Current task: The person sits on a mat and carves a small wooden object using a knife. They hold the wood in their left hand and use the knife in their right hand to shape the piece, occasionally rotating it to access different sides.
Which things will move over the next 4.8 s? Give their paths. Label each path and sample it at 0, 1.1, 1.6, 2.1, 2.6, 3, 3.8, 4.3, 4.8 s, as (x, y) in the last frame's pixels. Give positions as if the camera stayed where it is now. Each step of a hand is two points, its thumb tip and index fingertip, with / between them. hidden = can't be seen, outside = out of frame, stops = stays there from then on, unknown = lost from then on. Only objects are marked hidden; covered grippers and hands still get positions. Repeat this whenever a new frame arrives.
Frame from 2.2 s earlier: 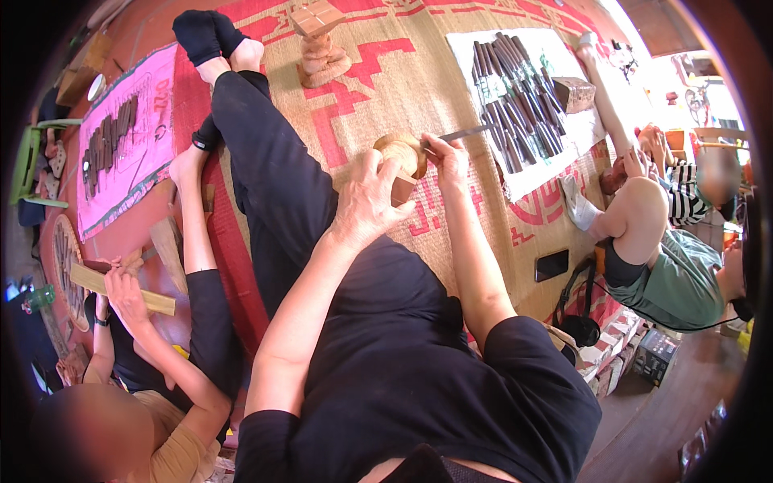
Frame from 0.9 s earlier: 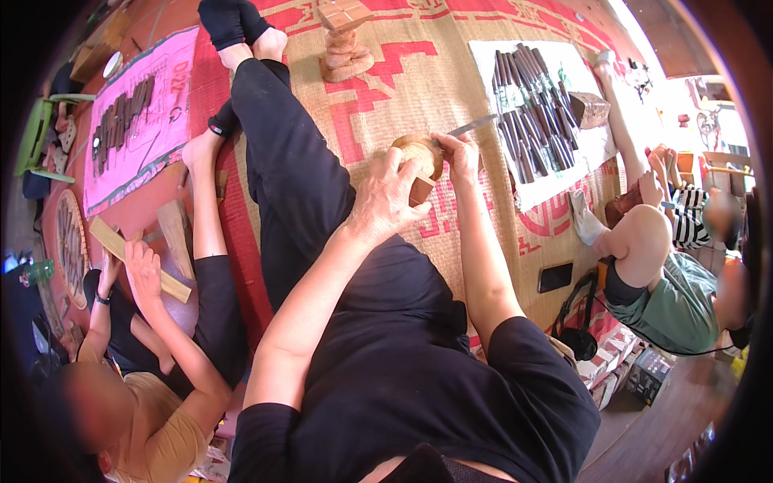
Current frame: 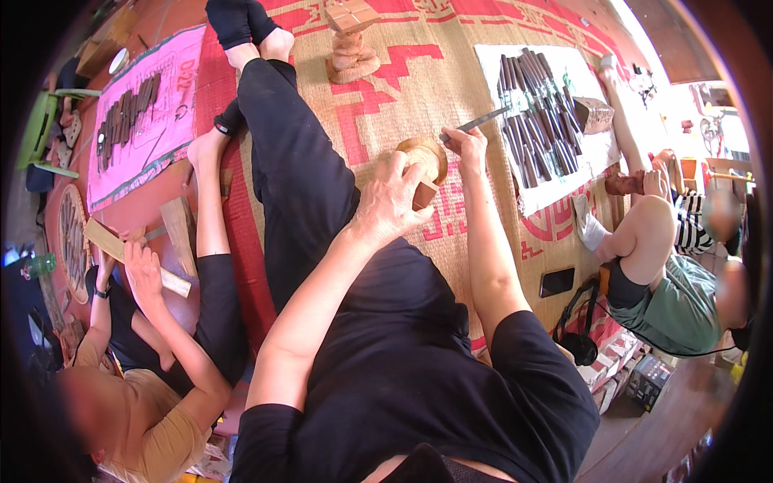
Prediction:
long dark metal carving knife: (475, 123) (447, 110) (444, 112) (455, 106) (455, 104) (458, 109) (450, 101) (450, 109) (448, 115)
right hand: (449, 129)/(450, 128) (429, 127)/(430, 123) (430, 128)/(430, 124) (435, 121)/(436, 120) (434, 120)/(435, 118) (437, 124)/(437, 124) (429, 118)/(435, 122) (433, 126)/(431, 125) (432, 129)/(432, 127)

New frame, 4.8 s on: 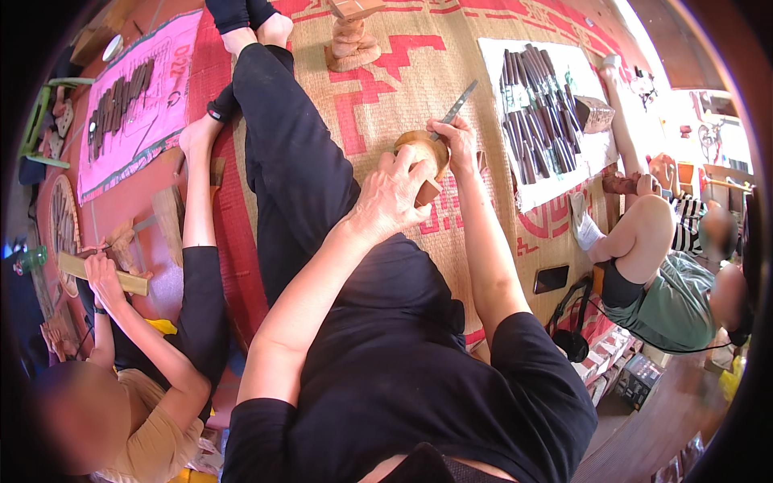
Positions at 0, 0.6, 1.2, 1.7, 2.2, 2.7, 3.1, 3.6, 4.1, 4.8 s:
light wooden figurine with a square block end: (425, 161) (427, 162) (425, 161) (425, 161) (425, 162) (429, 157) (444, 67) hidden (94, 94) (578, 287)
long dark metal carving knife: (454, 110) (471, 112) (476, 125) (476, 123) (471, 126) (497, 184) (536, 215) (563, 250) (692, 284) (686, 209)
left hand: (426, 204)/(430, 171) (427, 201)/(430, 165) (426, 200)/(426, 165) (424, 199)/(427, 163) (423, 200)/(425, 163) (427, 183)/(420, 150) (414, 93)/(383, 54) unknown
right hand: (436, 123)/(437, 122) (448, 121)/(450, 121) (451, 131)/(455, 132) (451, 127)/(456, 129) (448, 132)/(451, 133) (473, 188)/(479, 196) (512, 216)/(516, 225) (539, 242)/(546, 248) (667, 258)/(677, 257) (661, 185)/(664, 176)

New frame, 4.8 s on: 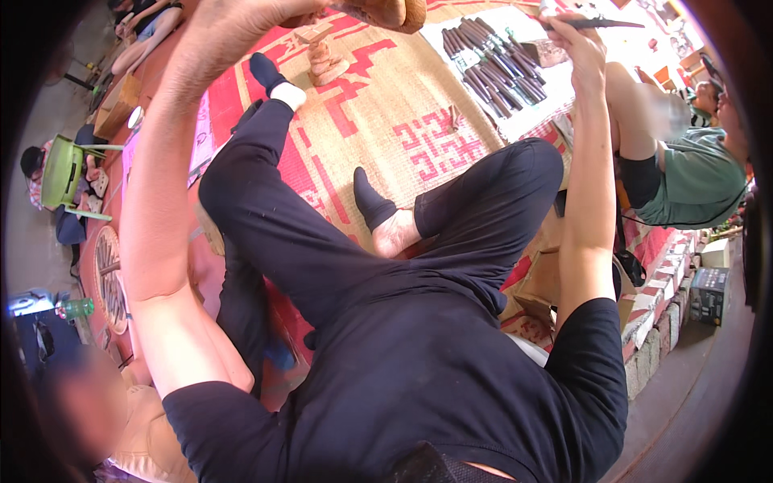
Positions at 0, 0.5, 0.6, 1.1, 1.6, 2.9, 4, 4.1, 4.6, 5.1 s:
light wooden figurine with a square block end: (380, 11) (355, 47) (351, 52) (340, 70) (372, 88) (364, 126) stops
long dark metal carving knife: (592, 23) (512, 28) (498, 30) (445, 43) (441, 72) (403, 100) (401, 105) (400, 105) (405, 97) (414, 88)
left hand: outside (313, 10)/outside (314, 32)/(311, 2) (330, 83)/(335, 55) (361, 116)/(363, 88) (358, 164)/(354, 138) (365, 164)/(370, 139) stops
right hand: (556, 21)/(557, 15) (461, 13)/(461, 10) (452, 18)/(451, 14) (425, 55)/(425, 53) (417, 80)/(418, 81) (385, 117)/(385, 118) (380, 123)/(380, 123) (380, 123)/(380, 122) (380, 116)/(380, 114) (392, 102)/(389, 101)

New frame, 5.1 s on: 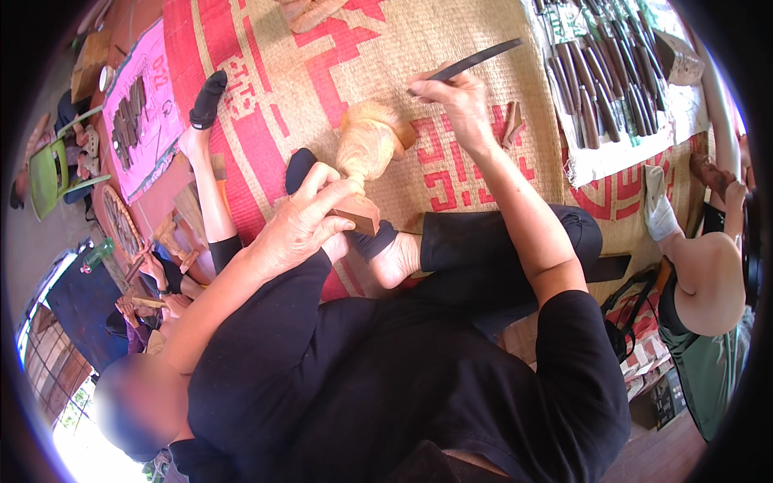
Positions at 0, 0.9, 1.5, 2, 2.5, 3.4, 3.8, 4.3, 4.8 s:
long dark metal carving knife: (465, 64) (447, 68) (435, 73) (442, 69) (447, 65) (439, 74) (451, 70) (459, 65) (434, 89)
left hand: (350, 225)/(361, 184) (351, 230)/(368, 192) (353, 230)/(370, 194) (356, 232)/(371, 195) (356, 229)/(372, 197) (352, 231)/(372, 195) (355, 225)/(369, 190) (351, 219)/(361, 182) (346, 216)/(350, 179)
right hand: (419, 84)/(416, 79) (409, 97)/(404, 92) (398, 108)/(397, 102) (402, 102)/(399, 95) (405, 95)/(404, 88) (398, 107)/(396, 100) (410, 98)/(409, 91) (415, 95)/(413, 87) (392, 115)/(392, 104)

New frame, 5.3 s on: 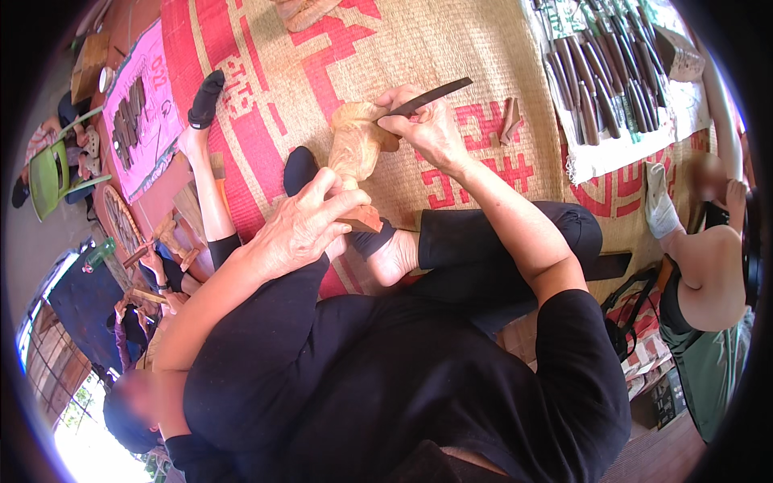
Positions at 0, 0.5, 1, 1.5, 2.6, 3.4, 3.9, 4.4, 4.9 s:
long dark metal carving knife: (423, 100) (423, 114) (447, 78) (429, 93) (435, 91) (426, 91) (421, 96) (431, 82) (429, 84)
left hand: (345, 229)/(365, 201) (344, 239)/(357, 210) (346, 228)/(356, 196) (349, 229)/(358, 197) (338, 215)/(343, 181) (341, 220)/(348, 187) (339, 219)/(346, 187) (334, 213)/(339, 179) (337, 215)/(337, 181)
right hand: (387, 123)/(385, 113) (387, 127)/(385, 117) (402, 96)/(401, 98) (386, 112)/(386, 105) stops

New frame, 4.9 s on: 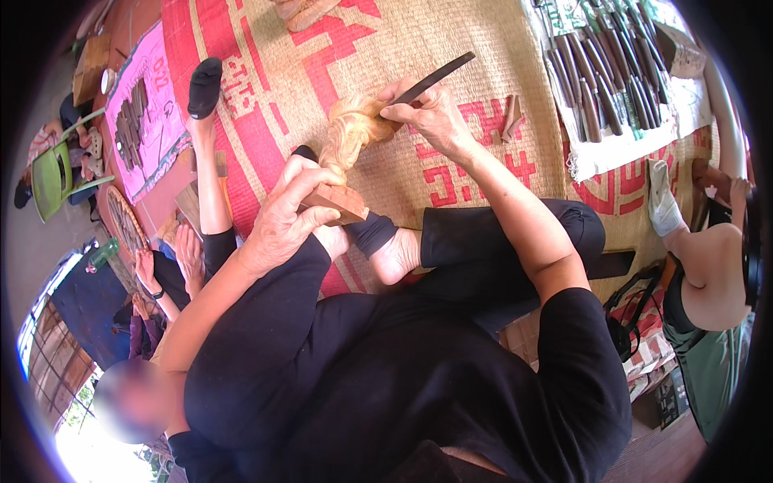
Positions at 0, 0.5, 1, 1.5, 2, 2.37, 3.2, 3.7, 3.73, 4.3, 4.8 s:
long dark metal carving knife: (429, 82) (433, 78) (431, 81) (443, 70) (435, 70) (460, 59) (430, 71) (428, 77) stops
left hand: (337, 214)/(338, 180) (336, 212)/(335, 177) (325, 209)/(322, 176) (325, 208)/(321, 176) (325, 210)/(325, 181) (326, 208)/(324, 177) (324, 205)/(318, 174) stops
right hand: (388, 112)/(385, 106) (394, 104)/(392, 102) (389, 107)/(388, 103) (399, 92)/(395, 92) (399, 93)/(394, 92) (424, 72)/(420, 75) (400, 96)/(395, 94) (389, 106)/(384, 99) stops

